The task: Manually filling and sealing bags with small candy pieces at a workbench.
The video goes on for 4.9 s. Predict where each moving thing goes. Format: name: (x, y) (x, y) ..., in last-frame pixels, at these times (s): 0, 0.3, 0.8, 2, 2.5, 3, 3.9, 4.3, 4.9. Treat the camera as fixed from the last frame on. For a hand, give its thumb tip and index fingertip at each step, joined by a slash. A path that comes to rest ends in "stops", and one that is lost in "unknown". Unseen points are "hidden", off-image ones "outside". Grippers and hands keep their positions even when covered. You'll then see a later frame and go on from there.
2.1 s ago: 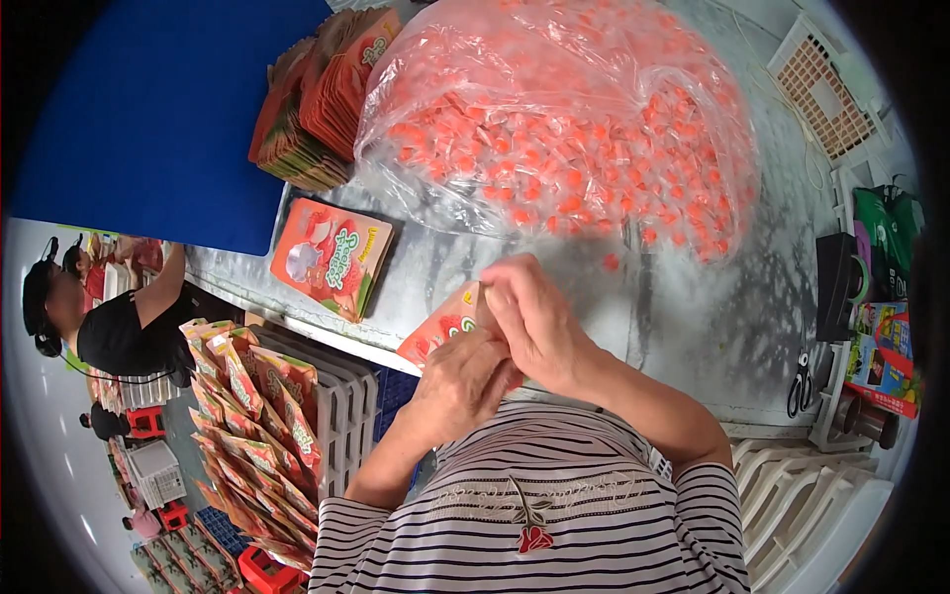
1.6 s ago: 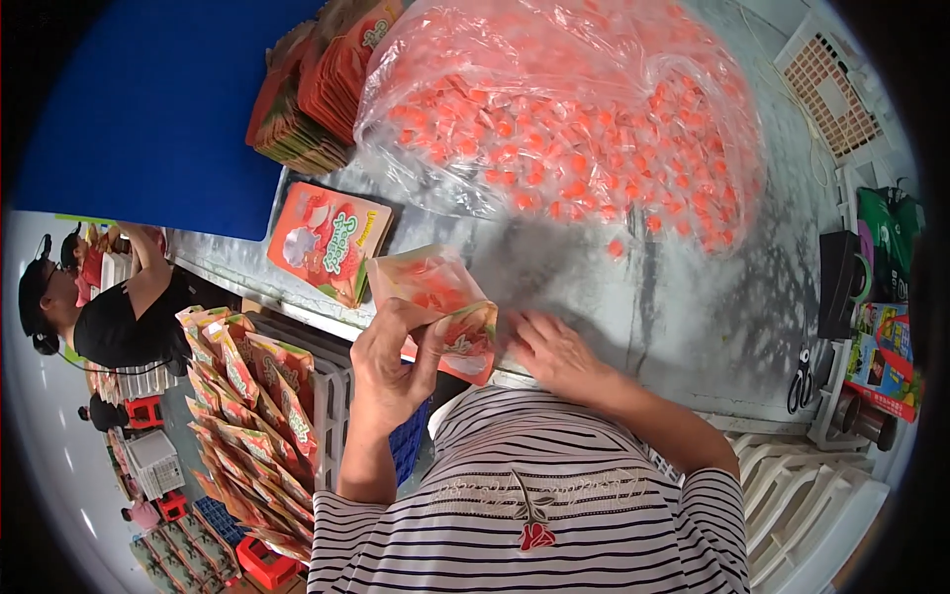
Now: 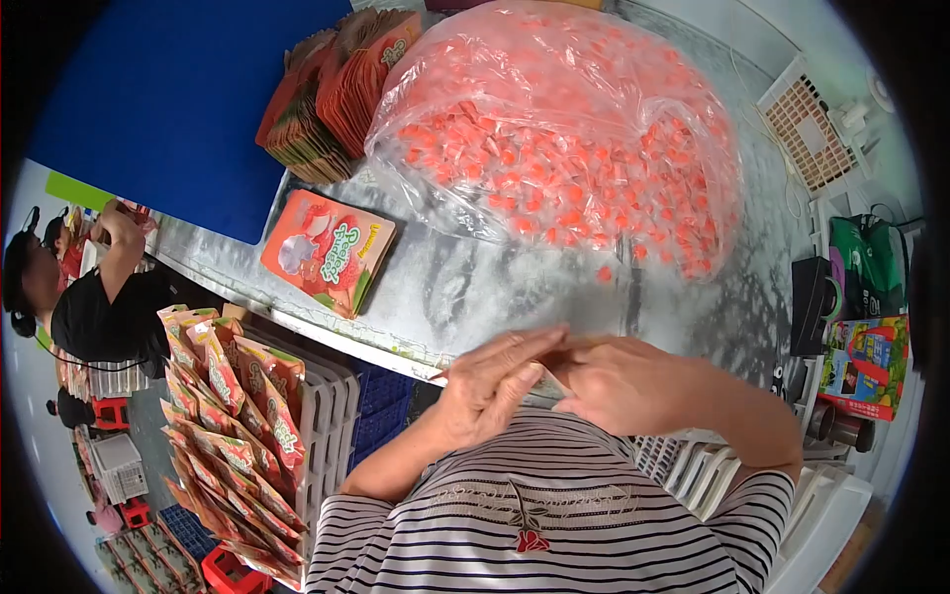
red Peeled Fudge candy pouch: (537, 374) (541, 362) (532, 347) (540, 349) (539, 337) (449, 308) (193, 520) (212, 519) (206, 516)
left hand: (541, 372)/(555, 333) (521, 343)/(547, 347) (475, 304)/(510, 322) (516, 322)/(520, 321) (484, 304)/(497, 319) (539, 348)/(459, 288) (218, 540)/(198, 539) (213, 522)/(219, 518) (222, 507)/(209, 522)
right hand: (562, 414)/(566, 386) (564, 376)/(579, 360) (562, 315)/(573, 287) (548, 320)/(537, 307) (574, 307)/(569, 309) (541, 301)/(532, 289) (371, 387)/(358, 377) (350, 322)/(351, 298) (432, 327)/(435, 325)

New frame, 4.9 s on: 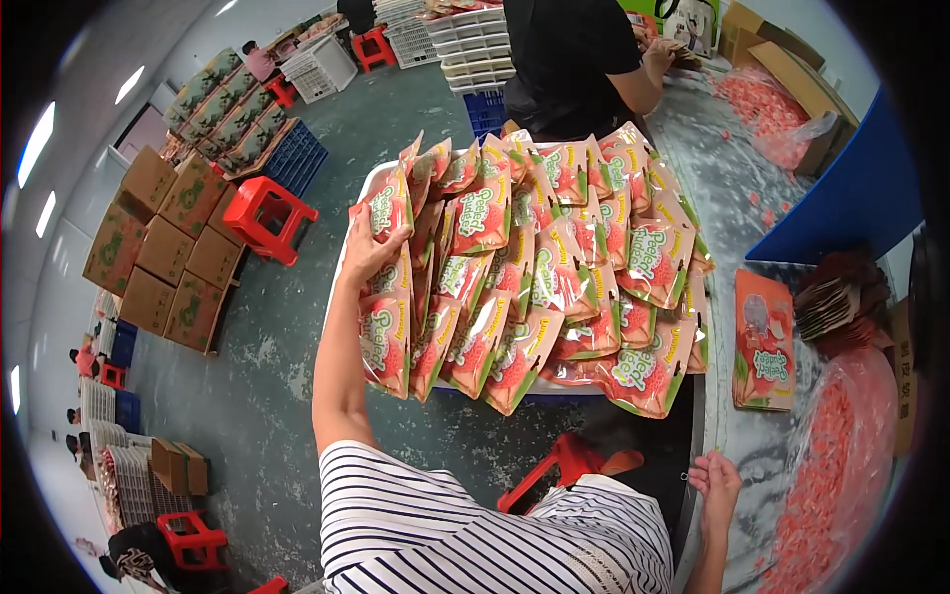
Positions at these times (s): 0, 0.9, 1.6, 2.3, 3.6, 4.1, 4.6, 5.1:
red Peeled Fudge candy pouch: (386, 208) (386, 213) (382, 194) (372, 201) (367, 221) stops
pile of filled red candy pouches: (534, 267) (534, 267) (534, 267) (534, 267) (534, 267) (534, 267) (531, 272) (515, 272)
left hand: (406, 229)/(362, 206) (455, 233)/(407, 195) (385, 199)/(377, 208) (388, 204)/(373, 221) (561, 427)/(549, 387) (418, 364)/(367, 331) (372, 313)/(361, 300) (392, 309)/(378, 301)
right hand: (716, 457)/(708, 453) (706, 447)/(700, 440) (698, 480)/(723, 460) (691, 480)/(716, 460) (712, 442)/(732, 418) (611, 307)/(625, 295) (583, 301)/(595, 316) (601, 320)/(618, 318)

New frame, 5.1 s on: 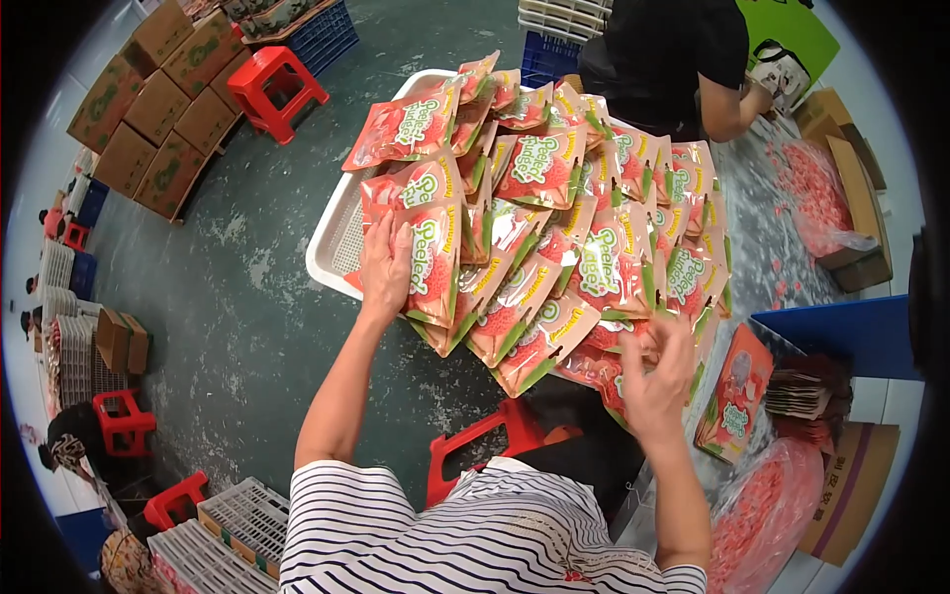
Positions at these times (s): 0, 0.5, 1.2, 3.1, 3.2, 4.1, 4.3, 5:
red Peeled Fudge candy pouch: (405, 129) (405, 129) (405, 129) (430, 127) (434, 128) (498, 138) (504, 143) (511, 150)
pile of filled red candy pouches: (552, 238) (563, 243) (561, 245) (553, 254) (552, 252) (573, 267) (580, 271) (583, 275)
red Peeled Fudge candy pouch: (475, 77) (475, 77) (475, 77) (475, 77) (475, 77) (511, 63) (508, 66) (514, 86)
left hand: (406, 230)/(388, 214) (416, 226)/(386, 208) (413, 212)/(397, 196) (409, 149)/(396, 132) (408, 147)/(396, 131) (479, 156)/(471, 131) (478, 160)/(467, 138) (485, 170)/(464, 144)
right hand: (630, 329)/(642, 331) (528, 303)/(530, 295) (590, 210)/(616, 223) (634, 151)/(654, 154) (623, 143)/(629, 147) (670, 180)/(675, 185) (656, 119)/(683, 106) (561, 108)/(568, 118)

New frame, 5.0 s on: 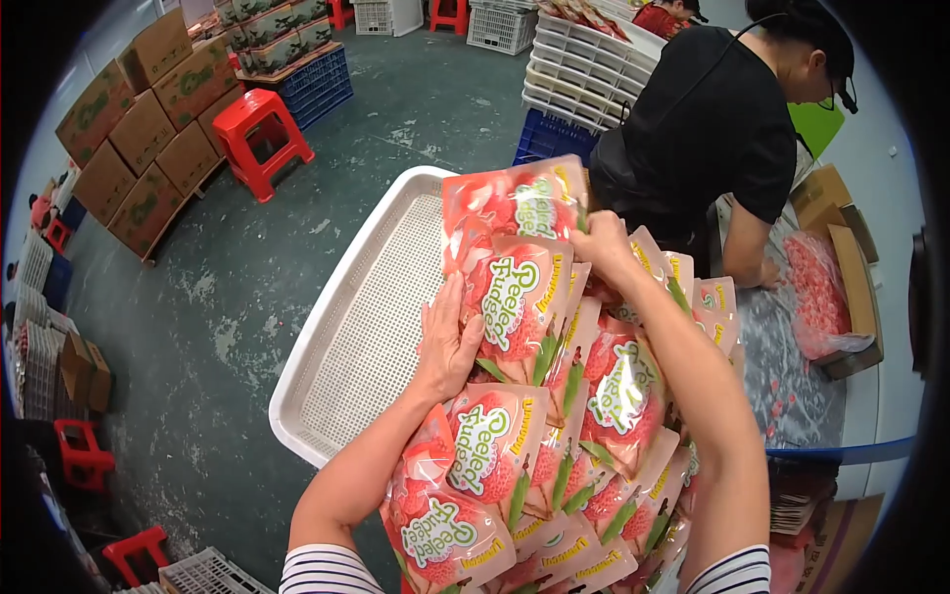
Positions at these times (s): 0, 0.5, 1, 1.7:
red Peeled Fudge candy pouch: (512, 304) (511, 302) (505, 298) (498, 292)
red Peeled Fudge candy pouch: (520, 205) (505, 205) (490, 227) (532, 219)
right hand: (570, 232)/(576, 244) (548, 181)/(556, 134) (533, 262)/(532, 237) (626, 251)/(625, 221)

